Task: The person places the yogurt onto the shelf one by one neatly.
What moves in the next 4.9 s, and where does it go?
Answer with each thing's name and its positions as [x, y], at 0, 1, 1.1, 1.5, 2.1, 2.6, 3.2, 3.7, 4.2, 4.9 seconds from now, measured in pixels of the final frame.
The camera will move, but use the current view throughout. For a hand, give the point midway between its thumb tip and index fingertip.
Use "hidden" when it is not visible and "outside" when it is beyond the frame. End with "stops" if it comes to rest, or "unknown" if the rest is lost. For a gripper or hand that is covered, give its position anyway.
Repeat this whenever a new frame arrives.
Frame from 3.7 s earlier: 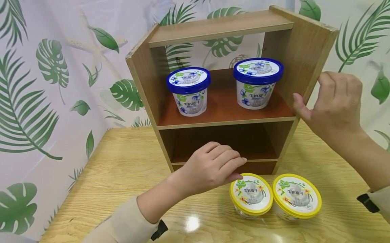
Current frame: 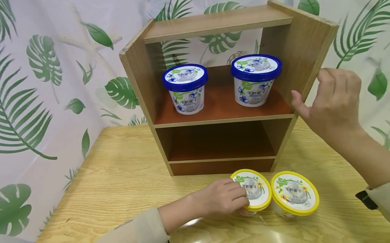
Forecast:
yogurt tub with yellow lid: [251, 192] [249, 185] [249, 183] [251, 180] [250, 175] [249, 167] [247, 157] [248, 155] [246, 153] [245, 149]
left hand: [249, 199] [247, 194] [247, 193] [249, 189] [251, 183] [250, 176] [248, 164] [249, 162] [249, 158] [247, 155]

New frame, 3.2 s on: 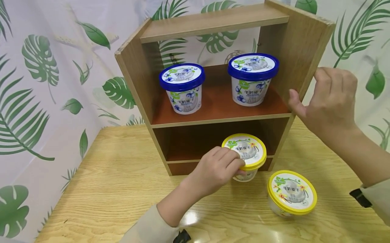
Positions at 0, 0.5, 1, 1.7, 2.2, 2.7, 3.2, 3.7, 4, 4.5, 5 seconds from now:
yogurt tub with yellow lid: [244, 156] [245, 154] [244, 152] [243, 148] [244, 146] [246, 142] [247, 139] [248, 138] stops
left hand: [246, 163] [247, 162] [247, 157] [245, 155] [247, 152] [248, 148] [248, 143] [247, 140] [247, 139] [248, 137] [254, 143]

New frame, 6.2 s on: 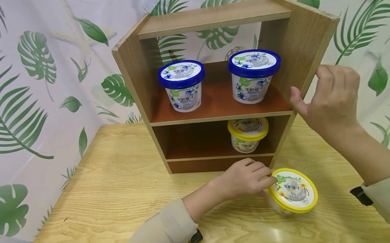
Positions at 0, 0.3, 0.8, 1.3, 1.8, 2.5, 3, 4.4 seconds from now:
yogurt tub with yellow lid: [292, 192] [292, 192] [292, 192] [293, 192] [293, 192] [287, 190] [283, 190] [273, 191]
left hand: [273, 183] [276, 189] [284, 197] [286, 200] [286, 200] [281, 197] [276, 198] [267, 199]

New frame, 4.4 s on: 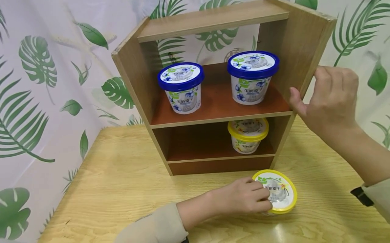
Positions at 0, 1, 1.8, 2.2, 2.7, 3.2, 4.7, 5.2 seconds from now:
yogurt tub with yellow lid: [274, 192] [264, 192] [252, 191] [246, 189] [238, 187] [233, 185] [216, 183] [212, 187]
left hand: [269, 200] [258, 198] [249, 197] [243, 195] [237, 194] [233, 194] [216, 190] [210, 193]

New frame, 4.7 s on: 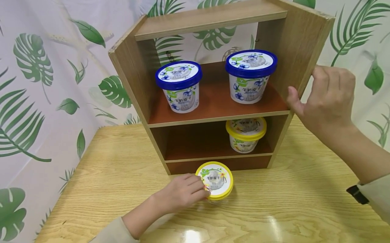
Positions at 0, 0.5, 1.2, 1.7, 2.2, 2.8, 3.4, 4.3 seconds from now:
yogurt tub with yellow lid: [215, 182] [210, 186] [207, 182] [203, 176] [195, 167] [183, 155] [185, 148] [185, 142]
left hand: [214, 189] [208, 192] [205, 190] [200, 185] [194, 178] [185, 165] [185, 154] [185, 145]

